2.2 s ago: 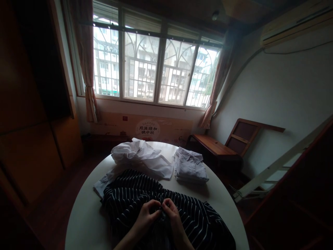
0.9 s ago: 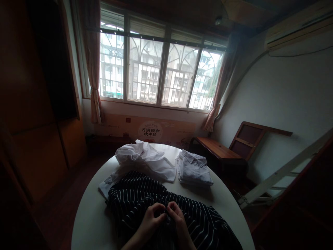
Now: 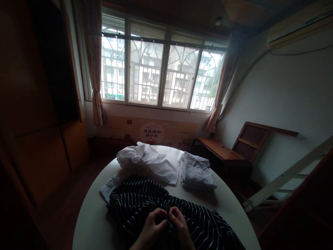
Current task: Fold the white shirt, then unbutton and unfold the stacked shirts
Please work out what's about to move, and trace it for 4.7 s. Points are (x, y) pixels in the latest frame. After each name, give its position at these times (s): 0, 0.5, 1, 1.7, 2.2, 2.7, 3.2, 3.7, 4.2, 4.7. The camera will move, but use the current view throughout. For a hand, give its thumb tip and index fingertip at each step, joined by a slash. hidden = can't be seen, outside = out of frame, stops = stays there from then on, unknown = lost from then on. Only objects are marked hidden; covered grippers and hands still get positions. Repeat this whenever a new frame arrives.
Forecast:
black shirt with white stripes: (168, 217) (167, 219) (167, 219) (167, 218) (167, 221) (166, 220) (167, 218) (167, 220) (164, 225) (163, 229)
left hand: (169, 220)/(170, 217) (168, 220)/(170, 217) (169, 219)/(169, 218) (168, 219)/(170, 218) (167, 220)/(169, 218) (166, 218)/(168, 217) (162, 215)/(165, 214) (140, 229)/(141, 234) outside (162, 230)/(164, 229)
right hand: (170, 213)/(171, 216) (169, 212)/(171, 216) (167, 215)/(169, 215) (168, 214)/(170, 217) (169, 212)/(169, 217) (166, 213)/(167, 216) (173, 206)/(172, 212) (190, 227)/(191, 231) outside (166, 227)/(165, 229)

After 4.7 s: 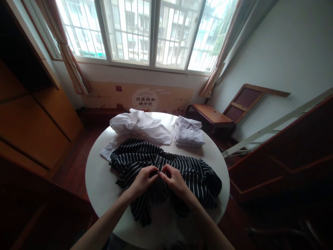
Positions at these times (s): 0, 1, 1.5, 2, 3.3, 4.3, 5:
left hand: (159, 175)/(160, 174) (158, 161)/(161, 158) (160, 159)/(160, 159) (160, 161)/(160, 160) (152, 156)/(152, 155) (158, 162)/(163, 161) (162, 162)/(163, 161)
right hand: (161, 173)/(161, 174) (162, 157)/(162, 159) (162, 157)/(163, 159) (162, 159)/(162, 160) (178, 148)/(175, 150) (163, 165)/(163, 165) (163, 160)/(163, 161)

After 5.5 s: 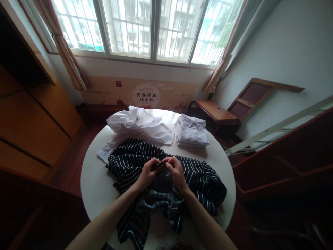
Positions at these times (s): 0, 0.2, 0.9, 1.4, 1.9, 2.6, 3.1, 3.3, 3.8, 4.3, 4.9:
left hand: (163, 166)/(162, 167) (149, 153)/(149, 154) (161, 174)/(158, 168) (164, 167)/(165, 169) (163, 170)/(166, 172) (140, 172)/(140, 170) (151, 165)/(156, 167) (152, 167)/(156, 169) (160, 168)/(158, 168) (154, 165)/(157, 164) (153, 162)/(155, 157)
right hand: (168, 163)/(168, 165) (178, 158)/(181, 161) (164, 173)/(164, 173) (164, 165)/(165, 166) (165, 165)/(167, 167) (172, 174)/(172, 171) (161, 165)/(157, 166) (162, 165)/(158, 166) (167, 164)/(165, 161) (158, 166)/(158, 163) (159, 162)/(157, 161)

